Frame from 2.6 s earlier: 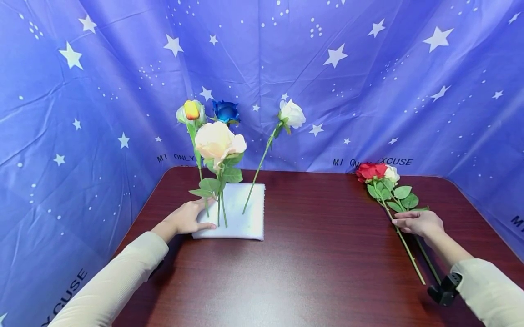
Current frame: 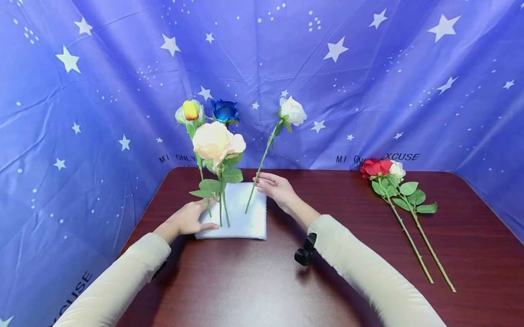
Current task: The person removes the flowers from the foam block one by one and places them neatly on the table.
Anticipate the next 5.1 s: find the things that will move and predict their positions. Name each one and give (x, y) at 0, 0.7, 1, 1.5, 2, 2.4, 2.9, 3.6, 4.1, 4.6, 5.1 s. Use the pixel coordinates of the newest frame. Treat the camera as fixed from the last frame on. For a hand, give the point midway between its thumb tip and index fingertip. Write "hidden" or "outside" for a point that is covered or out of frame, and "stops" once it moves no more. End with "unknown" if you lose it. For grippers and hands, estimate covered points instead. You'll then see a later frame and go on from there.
white rose: (269, 148) (269, 147) (269, 147) (273, 152) (274, 152) (285, 154) (297, 152) (310, 163) (320, 172) (337, 177) (361, 187)
right hand: (262, 179) (257, 183) (256, 184) (258, 184) (259, 182) (263, 177) (287, 176) (309, 188) (321, 197) (338, 202) (364, 208)

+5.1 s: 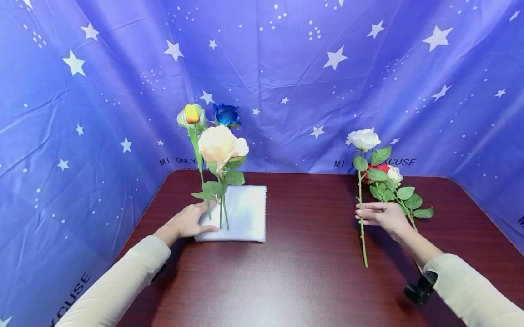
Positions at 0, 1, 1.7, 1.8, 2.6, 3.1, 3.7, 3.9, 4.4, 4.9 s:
white rose: (360, 188) (370, 213) stops
right hand: (362, 211) (375, 232) (378, 231) (378, 231) (368, 211) (336, 198) (290, 193) (276, 193) (246, 196) (227, 201)

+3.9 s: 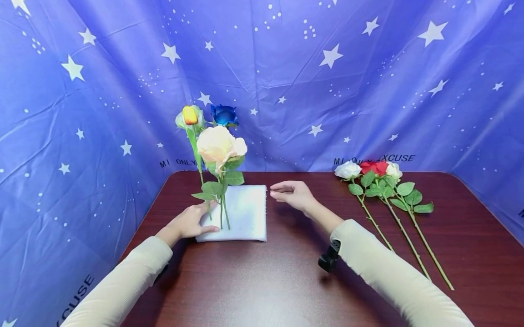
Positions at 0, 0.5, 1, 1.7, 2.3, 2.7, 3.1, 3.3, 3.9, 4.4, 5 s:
peach rose: (222, 173) (222, 173) (222, 173) (223, 174) (228, 174) (240, 166) (266, 158) (277, 158) (298, 157) (312, 162) (320, 170)
right hand: (275, 192) (245, 195) (227, 201) (222, 209) (225, 206) (232, 198) (253, 188) (262, 186) (283, 186) (298, 190) (309, 197)

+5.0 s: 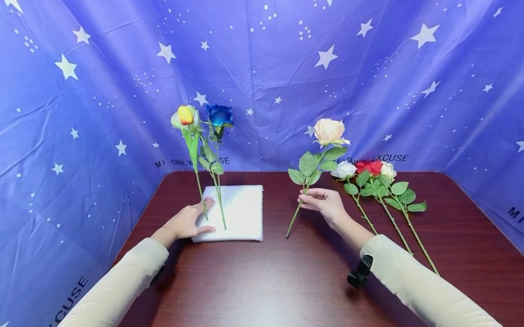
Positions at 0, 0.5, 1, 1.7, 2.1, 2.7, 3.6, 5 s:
peach rose: (316, 170) (324, 181) (327, 193) (340, 208) stops
right hand: (305, 197) (321, 204) (332, 213) (347, 223) (353, 219) (354, 217) (313, 191) (227, 207)

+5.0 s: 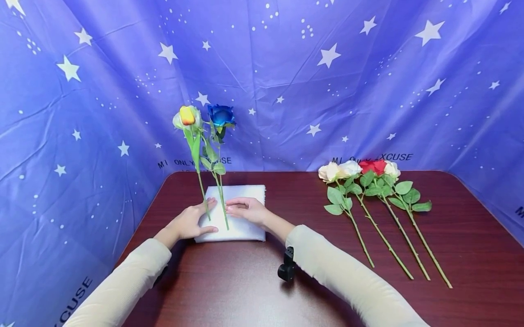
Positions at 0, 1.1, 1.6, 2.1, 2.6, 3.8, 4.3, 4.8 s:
pale green rose: (212, 162) (220, 160) (213, 163) (224, 157) (242, 157) (267, 172) (274, 178) (286, 182)
right hand: (230, 207) (223, 201) (222, 199) (228, 194) (244, 192) (268, 194) (277, 198) (290, 201)

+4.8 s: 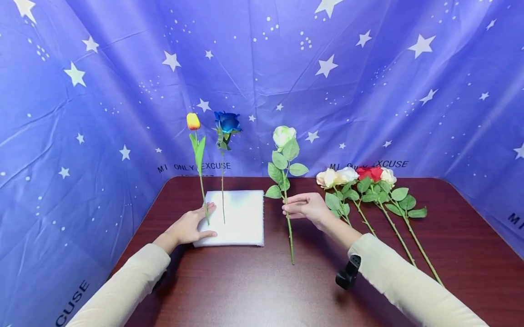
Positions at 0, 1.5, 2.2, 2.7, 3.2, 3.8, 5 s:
pale green rose: (285, 186) (319, 215) stops
right hand: (289, 206) (324, 227) (328, 219) (321, 203) (291, 199) (254, 192) (224, 198)

